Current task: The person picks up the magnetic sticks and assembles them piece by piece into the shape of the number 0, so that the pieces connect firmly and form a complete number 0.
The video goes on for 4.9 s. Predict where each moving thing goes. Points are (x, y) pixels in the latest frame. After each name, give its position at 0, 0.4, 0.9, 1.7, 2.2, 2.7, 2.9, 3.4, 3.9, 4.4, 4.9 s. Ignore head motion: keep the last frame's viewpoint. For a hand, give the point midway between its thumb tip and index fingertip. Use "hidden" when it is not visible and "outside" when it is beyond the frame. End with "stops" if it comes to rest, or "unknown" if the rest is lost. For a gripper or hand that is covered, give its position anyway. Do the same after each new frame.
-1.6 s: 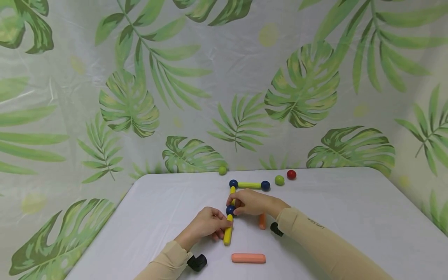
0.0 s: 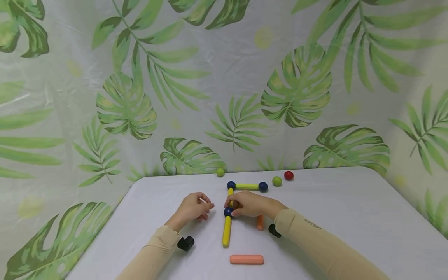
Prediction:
green magnetic ball: (221, 172) (221, 172) (221, 172) (222, 170) (217, 177) (211, 196) (211, 205) (214, 227) (219, 245) (222, 247) (225, 247)
left hand: (216, 204) (216, 181) (221, 170) (226, 170) (222, 176) (216, 195) (216, 204) (218, 227) (221, 245) (225, 247) (228, 247)

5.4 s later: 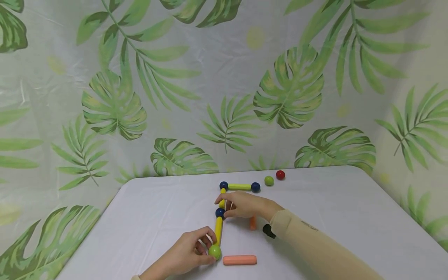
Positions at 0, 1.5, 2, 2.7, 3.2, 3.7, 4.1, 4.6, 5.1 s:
left hand: (220, 249) (222, 252) (222, 253) (226, 256) stops
right hand: (223, 210) (255, 258) (256, 262) (258, 257) (259, 257) (260, 248) (268, 213) (271, 183) (272, 179)

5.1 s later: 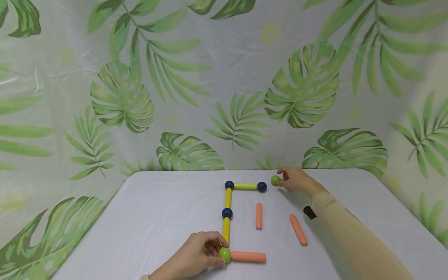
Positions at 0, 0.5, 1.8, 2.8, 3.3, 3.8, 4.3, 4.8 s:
green magnetic ball: (276, 180) (275, 180) (275, 180) (278, 207) (276, 234) (277, 251) (274, 255) (272, 257)
right hand: (279, 179) (279, 179) (278, 180) (279, 208) (279, 235) (280, 249) (277, 254) (276, 255)

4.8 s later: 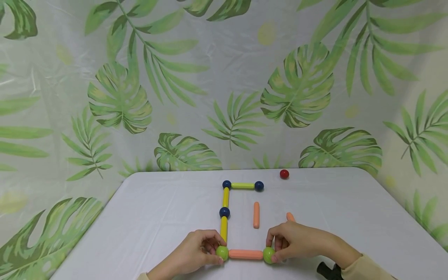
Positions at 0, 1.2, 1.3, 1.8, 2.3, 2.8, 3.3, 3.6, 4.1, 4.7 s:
salmon magnetic stick: (256, 215) (256, 215) (256, 215) (256, 215) (259, 216) (260, 215) (267, 223) (269, 227) stops
left hand: (228, 253) (231, 251) (232, 249) (241, 252) (248, 254) stops
right hand: (272, 252) (262, 214) (261, 213) (260, 213) (262, 214) (263, 215) (269, 222) (272, 226) (272, 229) (270, 230)

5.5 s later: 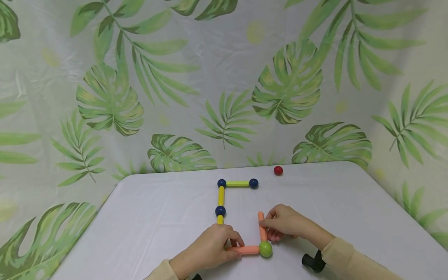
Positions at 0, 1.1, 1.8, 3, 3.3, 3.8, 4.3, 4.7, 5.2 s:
red magnetic ball: (278, 170) (278, 170) (278, 170) (278, 170) (279, 171) (278, 174) (278, 180) (274, 188) (266, 197)
left hand: (245, 250) (252, 246) (269, 243) (271, 247) stops
right hand: (265, 226) (270, 210) (287, 176) (279, 167) (279, 169) (279, 173) (279, 179) (275, 187) (267, 196)

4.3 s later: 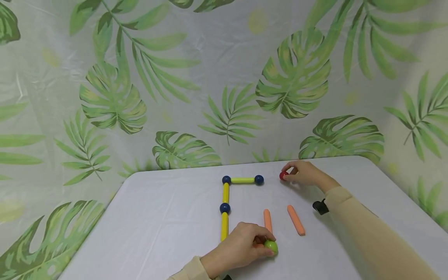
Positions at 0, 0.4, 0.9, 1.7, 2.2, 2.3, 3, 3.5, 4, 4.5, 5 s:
red magnetic ball: (283, 177) (280, 184) (271, 193) (266, 201) (265, 204) stops
salmon magnetic stick: (296, 220) (296, 220) (296, 220) (296, 220) (296, 220) (296, 220) (296, 220) (296, 220) (296, 220) (296, 219) (282, 197)
left hand: (277, 247) (277, 247) (277, 248) (277, 247) (277, 247) (277, 247) (262, 218) (242, 181) stops
right hand: (285, 175) (281, 184) (273, 193) (268, 201) (267, 204) (267, 205) (276, 200) (297, 210) (299, 216) (297, 216) (285, 195)

